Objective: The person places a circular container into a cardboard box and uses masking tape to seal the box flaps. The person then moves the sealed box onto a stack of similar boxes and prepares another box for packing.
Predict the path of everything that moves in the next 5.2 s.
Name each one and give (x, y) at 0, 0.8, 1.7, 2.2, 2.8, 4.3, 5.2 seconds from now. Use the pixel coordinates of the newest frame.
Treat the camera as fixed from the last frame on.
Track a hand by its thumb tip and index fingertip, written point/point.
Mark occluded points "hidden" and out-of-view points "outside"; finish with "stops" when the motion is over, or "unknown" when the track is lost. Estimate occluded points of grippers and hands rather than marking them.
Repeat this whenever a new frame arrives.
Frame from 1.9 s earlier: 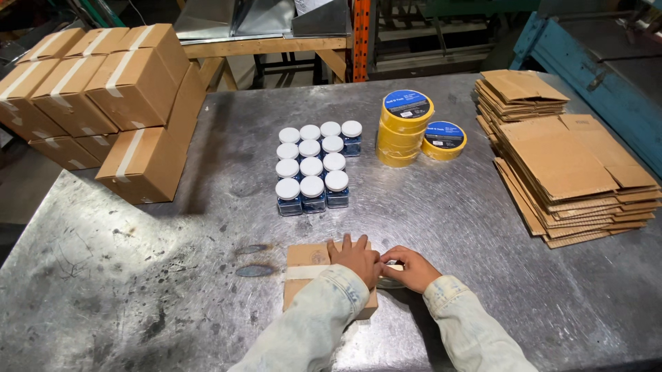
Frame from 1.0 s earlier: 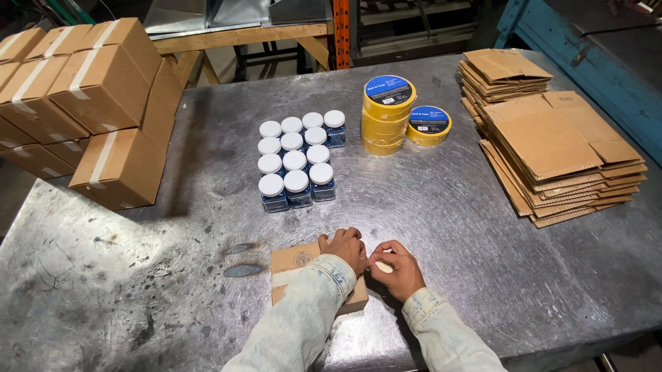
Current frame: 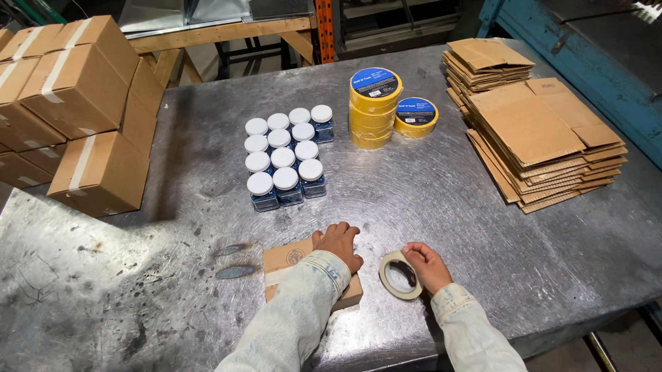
small brown cardboard box: (308, 274) (315, 273) (311, 275) (313, 274) (317, 276) (217, 319) outside
left hand: (355, 257)/(358, 235) (321, 242)/(321, 221) (275, 270)/(272, 247) (264, 270)/(264, 250) (263, 272)/(265, 254) outside/(140, 352) outside
right hand: (402, 252)/(404, 248) (393, 253)/(397, 246) (332, 252)/(346, 233) (351, 247)/(353, 231) (356, 253)/(353, 252) (270, 270)/(248, 277) outside

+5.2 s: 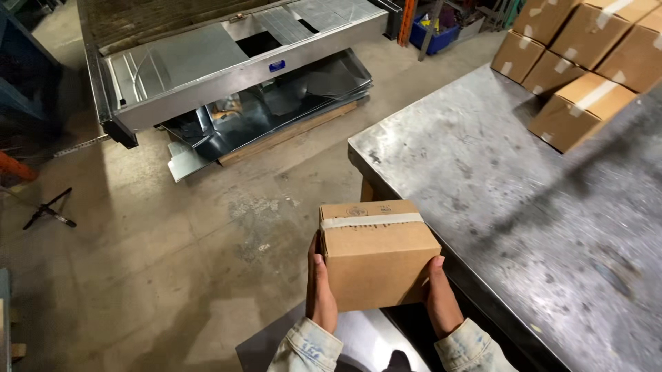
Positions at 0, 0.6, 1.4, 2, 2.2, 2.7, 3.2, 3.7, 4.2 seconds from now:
small brown cardboard box: (376, 253) (333, 168) (346, 172) (350, 92) (342, 74) (360, 30) (447, 32) (509, 70) (533, 83)
left hand: (315, 257)/(319, 233) (305, 181)/(280, 153) (318, 178)/(296, 151) (325, 88)/(312, 89) (314, 65)/(309, 69) (333, 19)/(337, 18) (424, 17)/(430, 24) (493, 66)/(504, 69) (499, 87)/(518, 92)
right hand: (441, 258)/(417, 240) (388, 170)/(368, 166) (401, 174)/(383, 171) (392, 92)/(382, 93) (380, 76)/(373, 82) (382, 40)/(386, 47) (450, 48)/(461, 58) (499, 67)/(499, 84) (508, 73)/(510, 91)

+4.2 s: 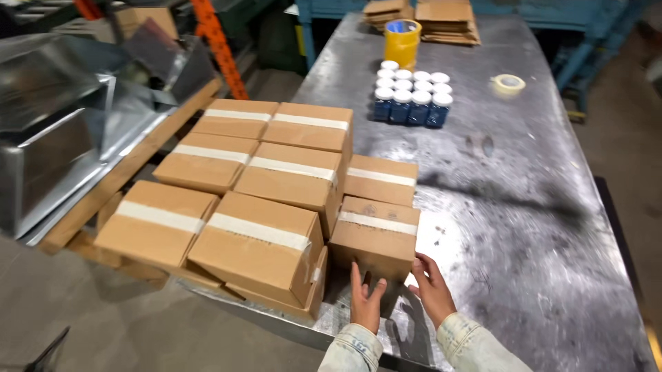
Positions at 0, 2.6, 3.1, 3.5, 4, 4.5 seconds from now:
small brown cardboard box: (445, 12) (445, 12) (445, 12) (446, 10) outside (552, 6)
left hand: (381, 280)/(353, 262) (632, 91)/(635, 91) (518, 52)/(518, 51) (460, 27)/(455, 36) (465, 10)/(466, 15) (545, 17)/(538, 21)

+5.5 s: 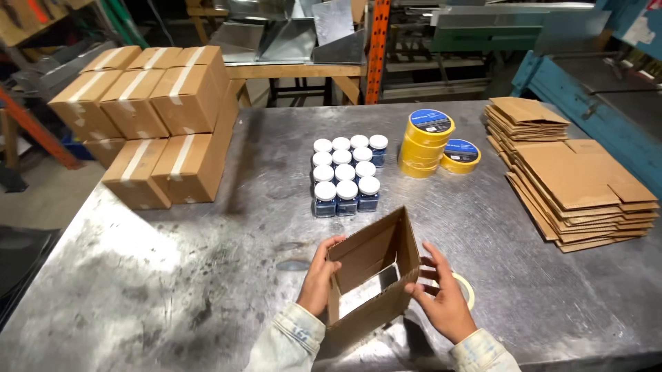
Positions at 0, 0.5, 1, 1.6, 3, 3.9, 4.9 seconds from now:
small brown cardboard box: (370, 281) (362, 255) (369, 260) (363, 257) (378, 264) (369, 264) (363, 269)
left hand: (337, 263)/(345, 238) (349, 231)/(339, 211) (337, 240)/(334, 226) (315, 262)/(314, 243) (338, 254)/(337, 224) (344, 247)/(340, 230) (339, 271)/(335, 268)
right hand: (407, 285)/(424, 243) (388, 298)/(385, 262) (404, 290)/(414, 261) (401, 286)/(403, 254) (398, 263)/(411, 235) (387, 263)/(395, 237) (400, 270)/(403, 249)

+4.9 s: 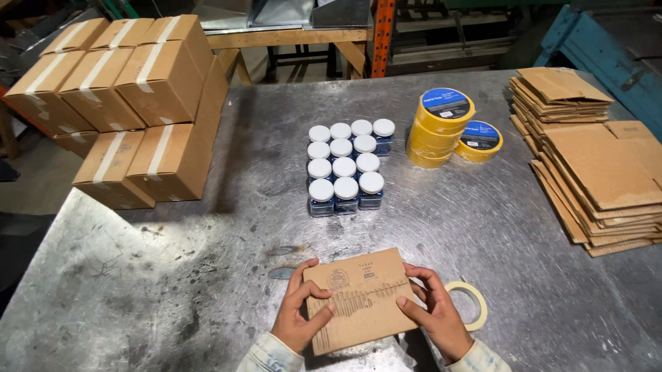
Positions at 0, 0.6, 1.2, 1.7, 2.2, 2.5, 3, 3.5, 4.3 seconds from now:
cream masking tape roll: (463, 306) (461, 304) (414, 260) (348, 278) (346, 285) (351, 283) (364, 280) (365, 285) (376, 285)
left hand: (331, 306)/(326, 302) (327, 297)/(328, 296) (328, 296)/(329, 294) (328, 296)/(328, 293) (308, 294)/(319, 288) (293, 285)/(298, 292) (296, 289)/(302, 292) (308, 291)/(310, 298) (336, 328)/(322, 266)
right hand: (403, 301)/(408, 272) (469, 317)/(487, 317) (442, 272)/(447, 242) (364, 297)/(366, 256) (367, 297)/(368, 265) (374, 290)/(368, 257) (378, 287)/(377, 262) (380, 289)/(378, 267) (397, 289)/(378, 274)

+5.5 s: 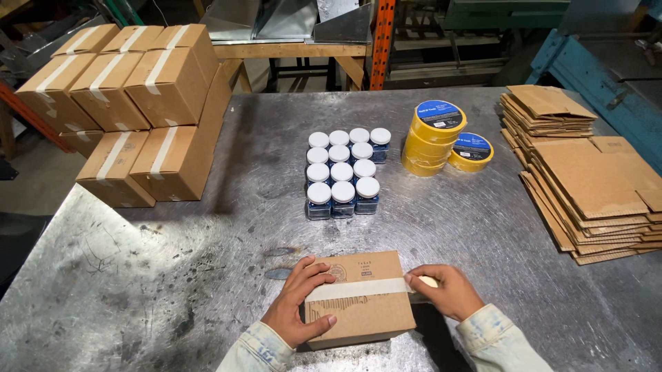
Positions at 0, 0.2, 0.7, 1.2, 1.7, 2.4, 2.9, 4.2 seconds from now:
cream masking tape roll: (422, 287) (418, 287) (426, 291) (427, 292) (438, 298) (443, 322) (453, 320) (453, 320)
left hand: (334, 318)/(334, 279) (337, 322)/(338, 282) (418, 282)/(408, 266) (405, 278)/(401, 281) (406, 282)/(402, 283) (405, 285)/(412, 273) (359, 273)/(340, 233) (302, 284)/(300, 260)
right hand: (408, 277)/(406, 280) (408, 276)/(404, 278) (412, 286)/(408, 284) (414, 285)/(410, 283) (423, 290)/(420, 288) (444, 288)/(456, 285) (403, 283)/(419, 277) (403, 279)/(402, 264)

